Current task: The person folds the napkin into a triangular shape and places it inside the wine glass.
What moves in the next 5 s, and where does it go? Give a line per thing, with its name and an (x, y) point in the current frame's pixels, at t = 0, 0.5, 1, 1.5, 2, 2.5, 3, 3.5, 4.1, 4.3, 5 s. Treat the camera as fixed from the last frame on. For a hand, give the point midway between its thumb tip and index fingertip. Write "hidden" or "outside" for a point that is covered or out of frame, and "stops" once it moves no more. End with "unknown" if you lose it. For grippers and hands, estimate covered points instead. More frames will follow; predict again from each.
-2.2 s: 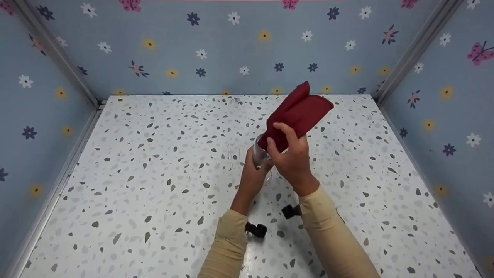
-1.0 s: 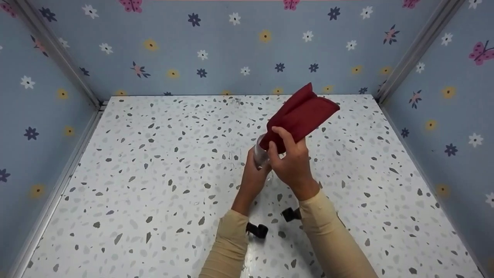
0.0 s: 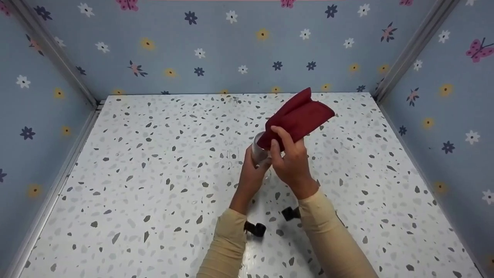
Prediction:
dark red cloth napkin: (297, 119) (295, 122) (293, 120) (293, 118) (291, 121) (290, 127) (286, 132) stops
right hand: (267, 131) (266, 132) (263, 135) (263, 136) (264, 137) (266, 138) (266, 139) (264, 139) stops

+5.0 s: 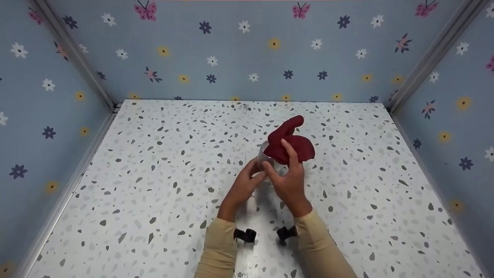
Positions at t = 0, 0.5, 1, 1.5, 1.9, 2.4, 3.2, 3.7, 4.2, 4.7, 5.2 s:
dark red cloth napkin: (289, 143) (288, 143) (288, 143) (288, 142) (287, 143) (289, 143) (290, 142) (291, 143) (287, 136) (283, 135) (283, 134)
left hand: (259, 158) (251, 153) (254, 146) (262, 144) (270, 144) (280, 146) (282, 146) (275, 140) (265, 133) (262, 136) (261, 134)

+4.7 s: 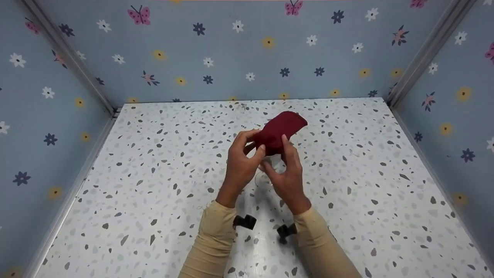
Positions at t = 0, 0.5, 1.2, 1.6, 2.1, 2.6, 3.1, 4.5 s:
dark red cloth napkin: (279, 134) (278, 133) (284, 136) (285, 141) (278, 135) (274, 134) (270, 135) (261, 140)
left hand: (258, 135) (256, 133) (253, 137) (253, 141) (257, 138) (248, 134) (242, 133) (228, 128)

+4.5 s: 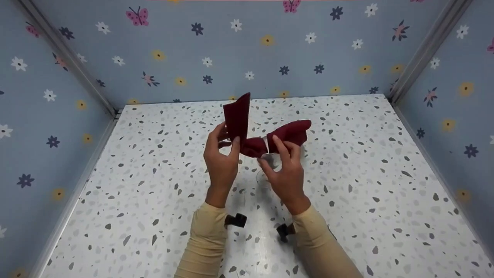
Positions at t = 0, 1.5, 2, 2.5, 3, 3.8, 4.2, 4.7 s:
left hand: (227, 128) (229, 136) (231, 137) (230, 137) (231, 139) (231, 145) stops

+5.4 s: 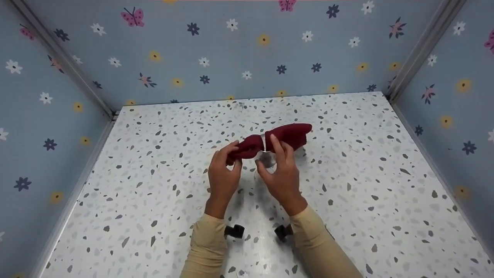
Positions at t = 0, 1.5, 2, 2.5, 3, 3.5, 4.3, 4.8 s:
left hand: (232, 148) (234, 153) (243, 155) (246, 152) (247, 149) (249, 147) stops
right hand: (260, 145) (259, 145) (261, 144) (262, 144) (261, 144) (261, 145) (265, 145) (278, 136)

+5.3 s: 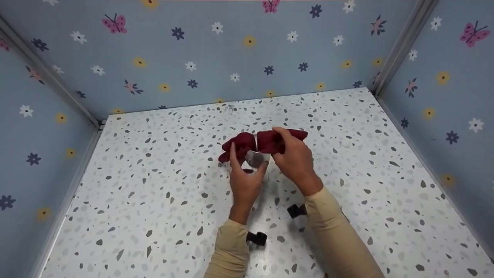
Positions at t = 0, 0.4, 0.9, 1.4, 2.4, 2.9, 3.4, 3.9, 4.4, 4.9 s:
right hand: (268, 135) (271, 135) (272, 141) (270, 145) (268, 148) (268, 147) (269, 147) (268, 146) (269, 145) (274, 147)

